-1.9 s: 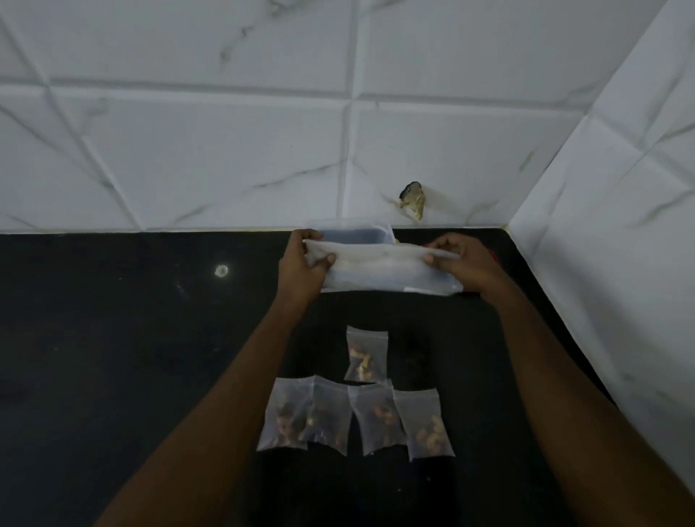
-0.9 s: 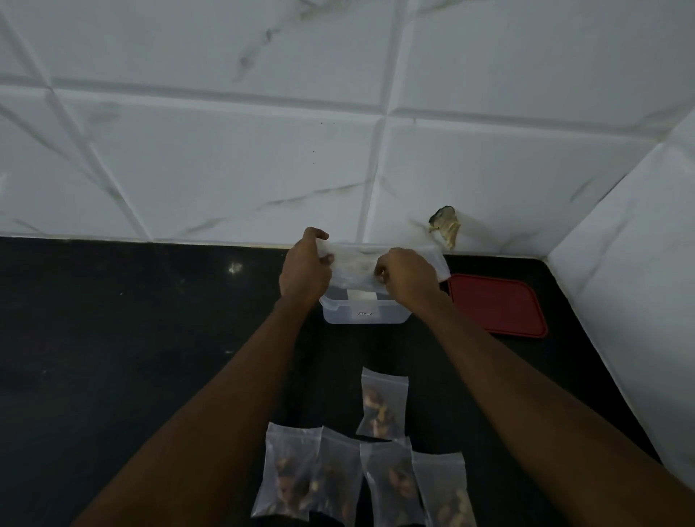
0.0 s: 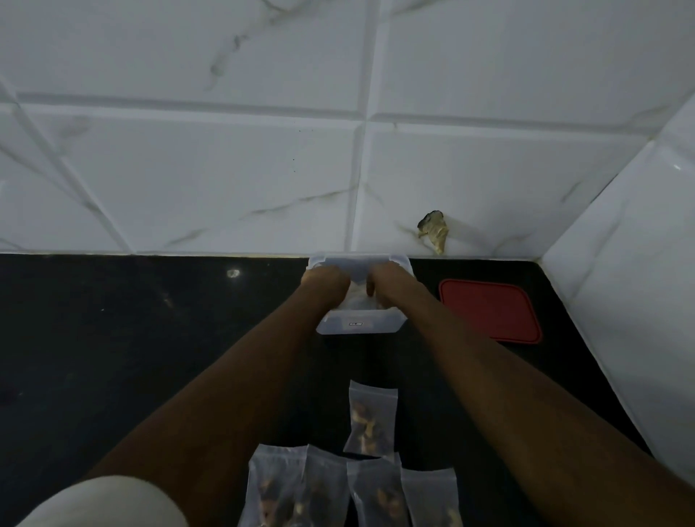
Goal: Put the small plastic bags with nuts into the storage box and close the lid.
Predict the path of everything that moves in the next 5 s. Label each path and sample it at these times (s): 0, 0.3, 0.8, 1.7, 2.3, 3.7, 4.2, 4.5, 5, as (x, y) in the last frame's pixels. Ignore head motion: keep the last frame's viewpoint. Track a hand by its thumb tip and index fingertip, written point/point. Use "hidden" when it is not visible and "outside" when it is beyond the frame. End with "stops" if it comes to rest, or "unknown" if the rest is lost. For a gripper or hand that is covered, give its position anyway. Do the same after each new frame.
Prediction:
small plastic bag of nuts: (371, 419) (371, 419) (371, 419) (371, 419) (378, 404) (346, 287) (344, 295) (340, 296) (338, 298)
left hand: (333, 292)/(333, 287) (333, 287)/(338, 278) (333, 293)/(332, 283) (354, 379)/(344, 359) (359, 388)/(358, 389) (335, 286)/(334, 270) (331, 297)/(323, 283) (332, 292)/(327, 270) (348, 439)/(338, 419)
right hand: (384, 307)/(377, 297) (378, 291)/(375, 283) (386, 292)/(377, 289) (404, 367)/(397, 357) (397, 414)/(395, 402) (352, 300)/(348, 275) (347, 303)/(348, 283) (367, 282)/(363, 268) (374, 411)/(369, 403)

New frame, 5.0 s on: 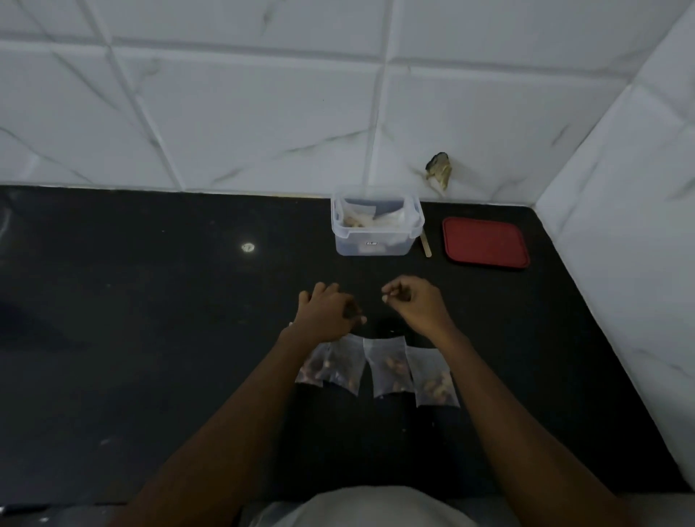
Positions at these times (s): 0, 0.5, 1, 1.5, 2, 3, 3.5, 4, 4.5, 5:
small plastic bag of nuts: (389, 366) (387, 360) (376, 281) (384, 245) (385, 209) (386, 218) stops
small plastic bag of nuts: (312, 369) (312, 369) (312, 369) (312, 369) (312, 369) (312, 369) (312, 369) (302, 361) (322, 306) (357, 291)
left hand: (365, 317)/(357, 308) (374, 330)/(374, 327) (378, 282)/(370, 279) (376, 250)/(371, 228) (380, 214)/(374, 190) (378, 209)/(376, 195) (340, 246)/(334, 238) (301, 333)/(298, 326) (323, 307)/(320, 301) (346, 288)/(332, 271)
right hand: (385, 299)/(382, 293) (401, 334)/(397, 331) (395, 282)/(409, 270) (394, 246)/(395, 234) (401, 208)/(396, 203) (393, 199)/(393, 201) (369, 246)/(370, 249) (321, 326)/(323, 325) (334, 292)/(336, 293) (371, 290)/(381, 275)

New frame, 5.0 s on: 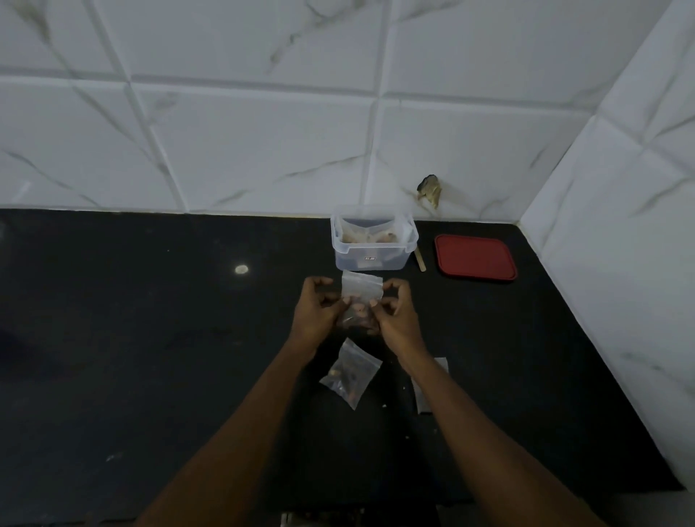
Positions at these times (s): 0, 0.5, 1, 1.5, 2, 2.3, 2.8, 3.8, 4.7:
small plastic bag of nuts: (359, 301) (380, 261) (370, 210) (356, 235) (358, 239) (358, 238) (357, 232) (357, 232) hidden
small plastic bag of nuts: (351, 373) (351, 373) (351, 373) (351, 373) (351, 373) (351, 373) (351, 373) (372, 318) (384, 231)
left hand: (348, 299)/(335, 283) (374, 276)/(365, 249) (367, 214)/(358, 196) (344, 230)/(344, 221) (349, 237)/(340, 230) (349, 232)/(348, 221) (354, 269)/(332, 261) (362, 300)/(367, 293) (379, 239)/(371, 217)
right hand: (371, 301)/(380, 286) (379, 271)/(384, 250) (375, 211)/(377, 199) (356, 232)/(359, 223) (357, 239)/(360, 232) (363, 233)/(365, 226) (387, 243)/(385, 247) (376, 290)/(374, 298) (392, 236)/(392, 220)

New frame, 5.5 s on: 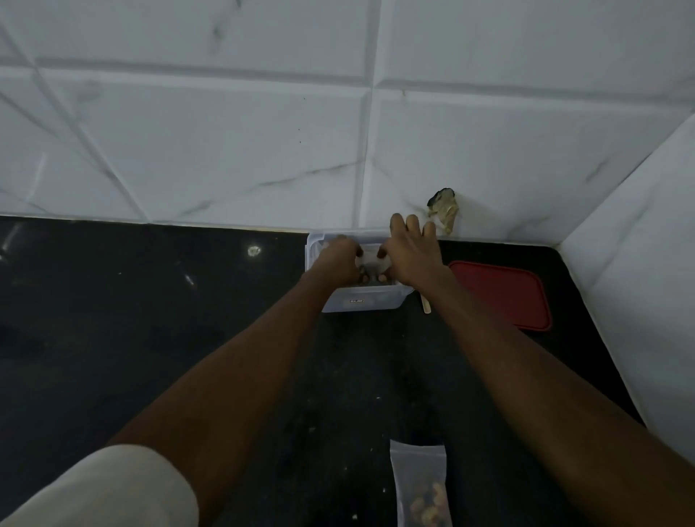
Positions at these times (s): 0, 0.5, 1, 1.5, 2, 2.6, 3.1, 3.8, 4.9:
small plastic bag of nuts: (371, 265) (374, 269) (387, 274) (381, 286) (381, 286) (381, 286) (381, 286) hidden hidden
small plastic bag of nuts: (420, 488) (420, 488) (420, 488) (420, 488) (421, 489) (434, 401) (402, 355) (360, 256) (358, 268)
left hand: (364, 276)/(358, 251) (362, 275)/(357, 266) (375, 263)/(380, 250) (385, 369)/(386, 362) (402, 455)/(395, 441) (422, 409)/(405, 378) (393, 374)/(390, 331) (354, 272)/(347, 232) (344, 272)/(349, 246)
right hand: (380, 270)/(383, 252) (390, 260)/(395, 249) (397, 250)/(405, 255) (433, 331)/(440, 333) (428, 433)/(431, 434) (449, 386)/(453, 374) (412, 376)/(413, 342) (361, 276)/(363, 239) (376, 266)/(371, 256)

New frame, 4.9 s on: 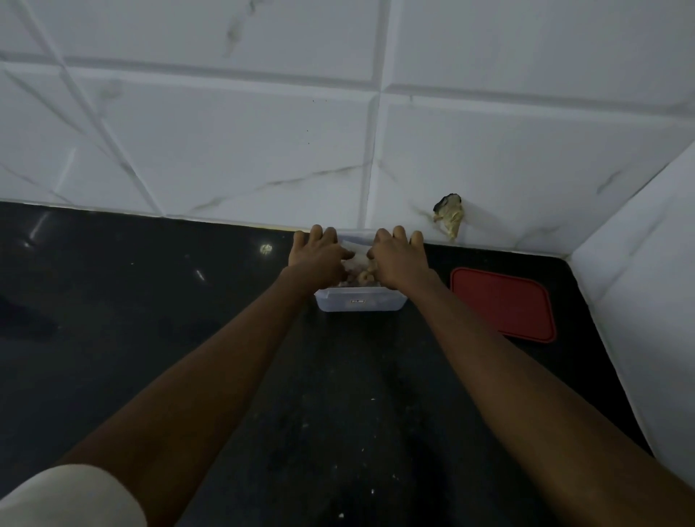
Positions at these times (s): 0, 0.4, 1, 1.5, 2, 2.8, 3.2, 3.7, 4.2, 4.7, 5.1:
red rectangular lid: (503, 304) (503, 304) (503, 304) (503, 304) (503, 304) (503, 304) (498, 303) (522, 270) (462, 233) (381, 236) (371, 259)
left hand: (347, 273)/(353, 247) (344, 275)/(347, 264) (349, 272)/(356, 260) (317, 266)/(316, 248) (329, 246)/(313, 228) (476, 309)/(466, 293) (478, 306)/(470, 306) (463, 271)/(476, 237) (392, 220)/(397, 207) (330, 235)/(320, 222) (321, 253)/(318, 243)
right hand: (379, 269)/(374, 258) (376, 278)/(373, 273) (376, 271)/(377, 272) (411, 271)/(403, 249) (431, 262)/(428, 260) (529, 317)/(532, 308) (537, 319)/(538, 309) (561, 310)/(568, 280) (526, 240)/(526, 237) (433, 234)/(440, 206) (416, 253)/(416, 227)

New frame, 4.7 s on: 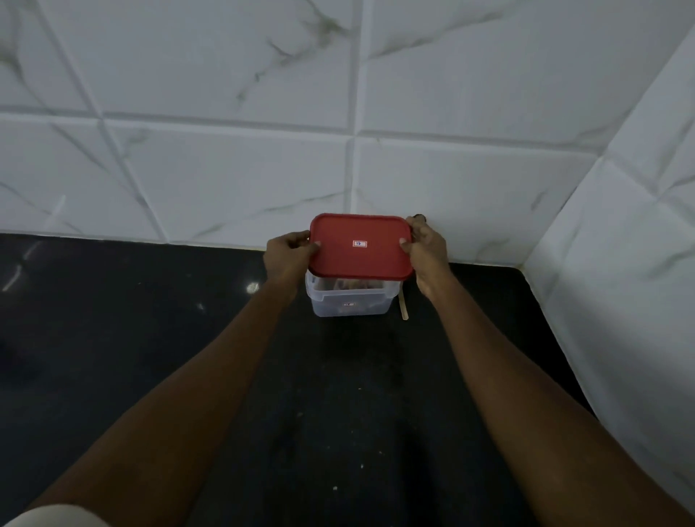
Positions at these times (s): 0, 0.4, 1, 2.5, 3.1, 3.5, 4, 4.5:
red rectangular lid: (361, 247) (353, 267) stops
left hand: (318, 244)/(310, 236) (311, 262)/(308, 255) (310, 264)/(306, 253) (310, 253)/(315, 260) (309, 247)/(309, 256) (304, 245)/(312, 253) (347, 271)/(320, 236) (344, 281)/(311, 246)
right hand: (402, 243)/(406, 221) (390, 261)/(390, 241) (389, 257)/(387, 244) (388, 254)/(396, 255) (391, 246)/(376, 256) (396, 245)/(385, 251) (352, 270)/(382, 241) (352, 291)/(385, 243)

